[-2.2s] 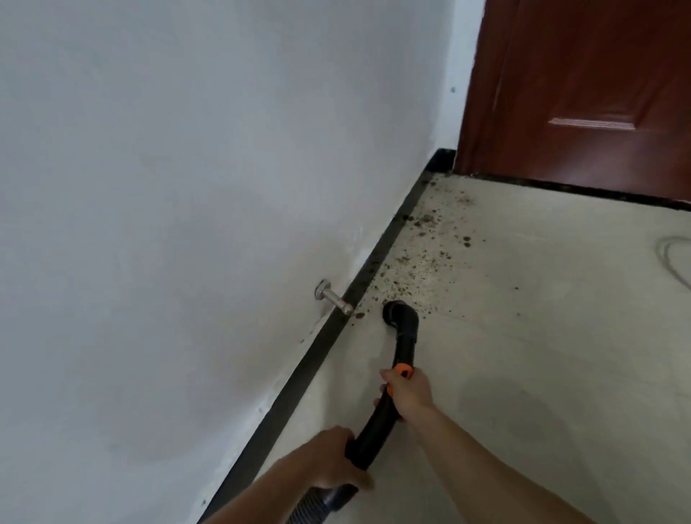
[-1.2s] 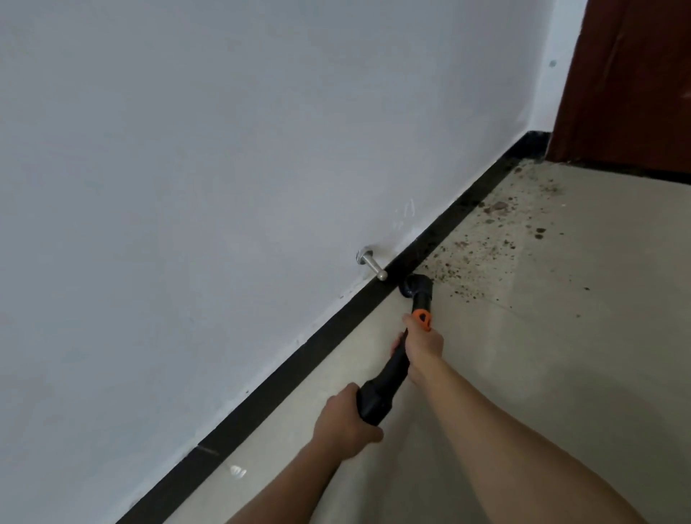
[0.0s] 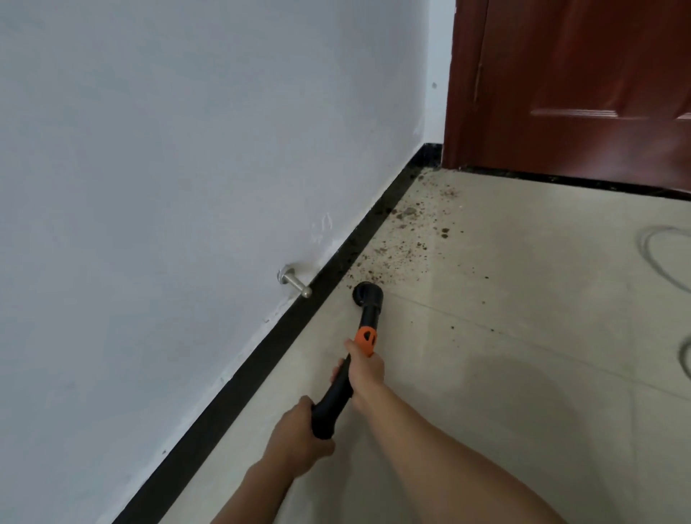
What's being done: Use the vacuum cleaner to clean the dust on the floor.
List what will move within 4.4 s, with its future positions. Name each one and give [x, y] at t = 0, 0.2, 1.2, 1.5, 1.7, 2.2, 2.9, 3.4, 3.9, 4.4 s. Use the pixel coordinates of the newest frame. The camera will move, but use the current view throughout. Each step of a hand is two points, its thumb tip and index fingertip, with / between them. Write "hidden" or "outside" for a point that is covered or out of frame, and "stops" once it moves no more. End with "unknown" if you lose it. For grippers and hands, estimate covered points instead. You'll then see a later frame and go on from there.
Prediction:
black vacuum hose wand with orange collar and round nozzle: [366, 339] [393, 322] [335, 400] [386, 362] [361, 387] [320, 472] [419, 364] [376, 400] [433, 390] [492, 329]
left hand: [333, 445]/[322, 417] [365, 435]/[353, 405] [248, 501]/[260, 472] [311, 458]/[314, 426] [275, 459]/[285, 437] [220, 502]/[238, 495] [339, 460]/[341, 429] [275, 478]/[290, 455] [341, 447]/[350, 425] [418, 409]/[416, 373]
right hand: [340, 344]/[343, 355] [370, 330]/[374, 340] [303, 401]/[314, 406] [356, 363]/[359, 369] [325, 386]/[333, 393] [278, 465]/[298, 473] [386, 369]/[388, 374] [336, 401]/[339, 406] [398, 381]/[398, 389] [455, 329]/[460, 335]

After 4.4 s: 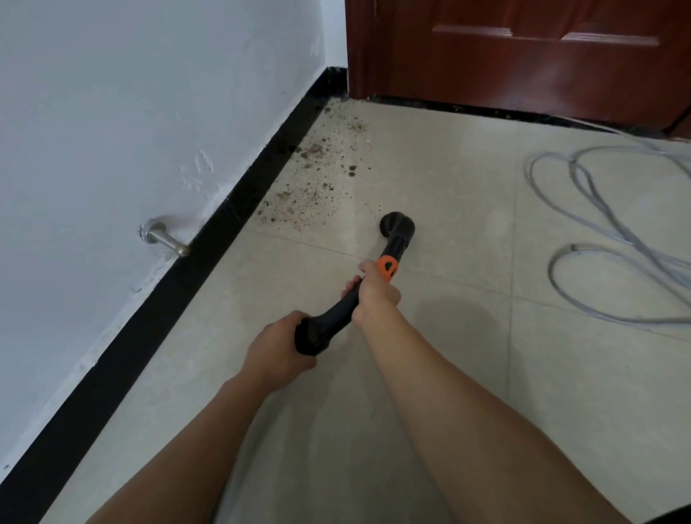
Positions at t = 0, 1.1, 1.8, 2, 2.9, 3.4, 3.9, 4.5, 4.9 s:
black vacuum hose wand with orange collar and round nozzle: [387, 267] [313, 270] [278, 236] [269, 239] [268, 240] [296, 249] [291, 230] [281, 213] [315, 242]
left hand: [315, 359]/[314, 322] [288, 379]/[285, 358] [270, 342]/[252, 326] [265, 345]/[243, 330] [250, 334]/[236, 318] [253, 337]/[247, 317] [269, 319]/[251, 303] [263, 305]/[242, 287] [264, 320]/[256, 303]
right hand: [352, 271]/[358, 277] [293, 285]/[295, 288] [260, 250]/[264, 254] [251, 253]/[253, 260] [245, 252]/[250, 259] [277, 251]/[285, 260] [271, 236]/[274, 245] [261, 219]/[263, 231] [294, 239]/[299, 251]

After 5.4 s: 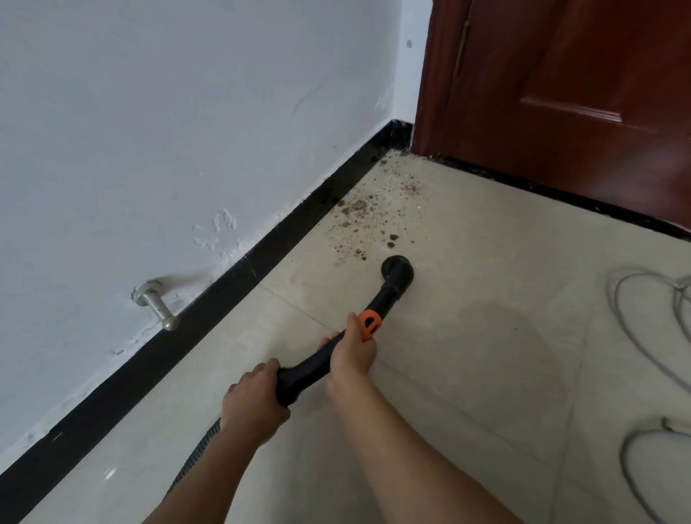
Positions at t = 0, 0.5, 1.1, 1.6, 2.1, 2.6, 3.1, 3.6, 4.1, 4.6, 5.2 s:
black vacuum hose wand with orange collar and round nozzle: [368, 323] [386, 285] [341, 289] [318, 311] [316, 261] [285, 313] [414, 278] [352, 351] [401, 333] [425, 344] [434, 267]
left hand: [291, 403]/[287, 380] [325, 374]/[317, 353] [292, 396]/[281, 369] [265, 412]/[257, 383] [284, 361]/[271, 341] [224, 421]/[218, 398] [349, 350]/[344, 327] [256, 382]/[272, 363] [307, 359]/[321, 342] [328, 361]/[340, 344] [357, 338]/[356, 315]
right hand: [346, 316]/[344, 328] [365, 283]/[362, 297] [322, 289]/[320, 303] [298, 308]/[301, 319] [297, 264]/[299, 274] [259, 314]/[264, 325] [392, 273]/[391, 284] [325, 338]/[325, 344] [377, 318]/[382, 320] [400, 327]/[402, 332] [409, 266]/[411, 268]

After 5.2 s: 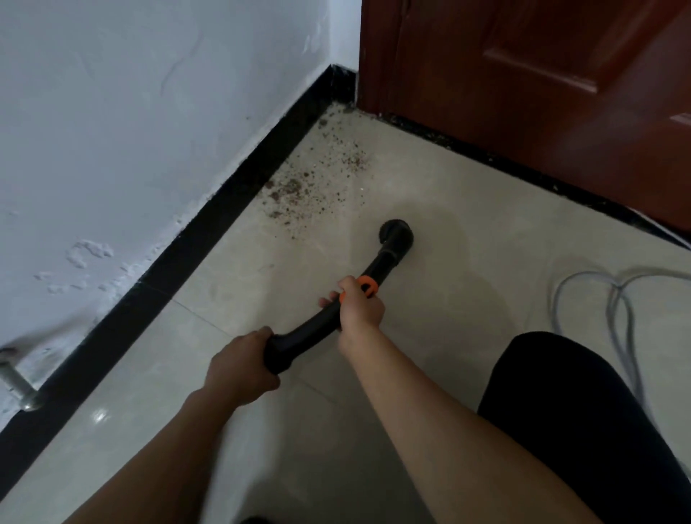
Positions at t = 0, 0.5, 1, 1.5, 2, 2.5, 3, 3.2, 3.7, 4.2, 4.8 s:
black vacuum hose wand with orange collar and round nozzle: [365, 287] [341, 254] [350, 244] [266, 327] [273, 257] [272, 245] [245, 351] [235, 333] [274, 305] [320, 238] [312, 203]
left hand: [277, 377]/[277, 349] [277, 362]/[272, 328] [306, 353]/[306, 324] [198, 445]/[210, 419] [242, 376]/[235, 351] [256, 361]/[245, 338] [172, 470]/[184, 434] [183, 463]/[186, 432] [213, 400]/[209, 372] [284, 341]/[273, 318] [315, 304]/[293, 287]
right hand: [336, 288]/[339, 290] [314, 258]/[319, 263] [330, 250]/[337, 254] [237, 331]/[263, 321] [252, 265]/[264, 263] [250, 259]/[258, 256] [216, 358]/[236, 351] [200, 343]/[224, 341] [248, 302]/[265, 304] [298, 245]/[308, 244] [299, 214]/[305, 219]

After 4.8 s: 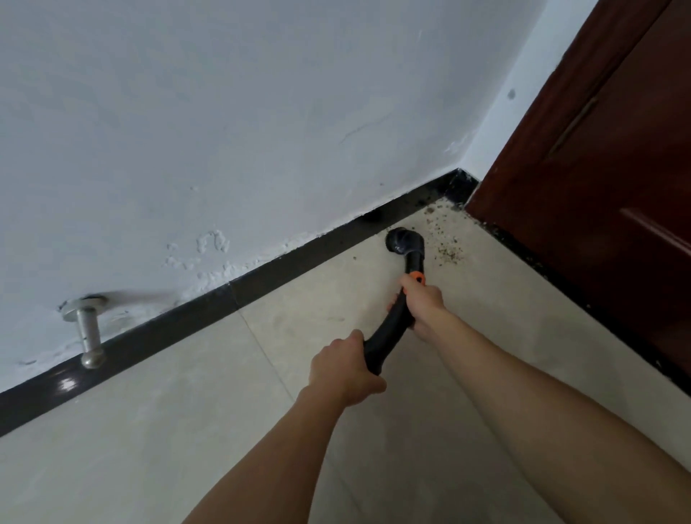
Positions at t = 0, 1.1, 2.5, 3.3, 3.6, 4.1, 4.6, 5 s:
black vacuum hose wand with orange collar and round nozzle: [416, 279] [421, 326] [421, 280] [436, 355] [494, 325] [396, 391] [491, 359] [529, 310]
left hand: [382, 381]/[365, 352] [341, 411]/[342, 384] [366, 385]/[358, 356] [324, 407]/[337, 378] [400, 386]/[399, 358] [288, 390]/[313, 373] [379, 407]/[391, 382] [444, 383]/[437, 354]
right hand: [395, 283]/[396, 290] [382, 324]/[386, 333] [392, 283]/[396, 293] [398, 339]/[399, 350] [458, 316]/[461, 329] [364, 364]/[360, 372] [453, 342]/[452, 353] [491, 304]/[496, 312]

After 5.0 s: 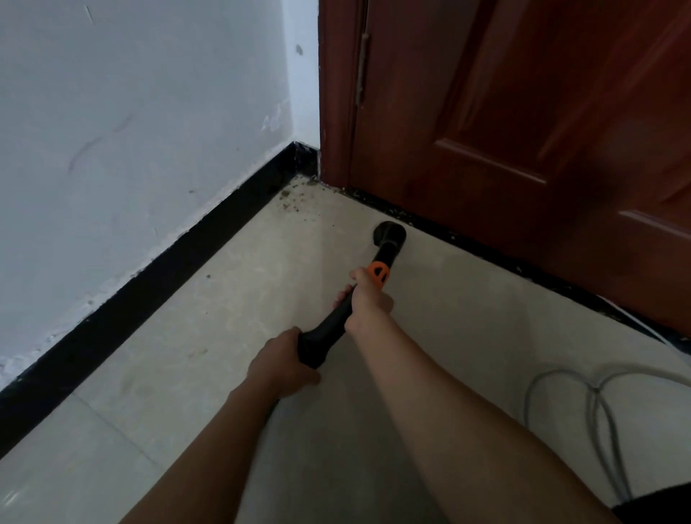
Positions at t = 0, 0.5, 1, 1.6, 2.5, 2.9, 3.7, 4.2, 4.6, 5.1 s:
black vacuum hose wand with orange collar and round nozzle: [377, 273] [330, 223] [307, 204] [314, 225] [272, 280] [297, 251] [356, 283] [328, 233] [303, 208] [213, 327]
left hand: [315, 379]/[306, 350] [296, 317]/[282, 297] [283, 295]/[267, 280] [291, 330]/[275, 311] [235, 413]/[231, 382] [264, 361]/[252, 337] [279, 353]/[271, 321] [283, 317]/[263, 298] [279, 301]/[258, 284] [201, 480]/[174, 462]
right hand: [343, 279]/[348, 286] [306, 233]/[311, 238] [286, 217]/[292, 221] [291, 240]/[298, 243] [243, 296]/[247, 301] [271, 264]/[277, 271] [324, 285]/[325, 291] [299, 242]/[302, 248] [280, 222]/[285, 230] [184, 354]/[190, 358]

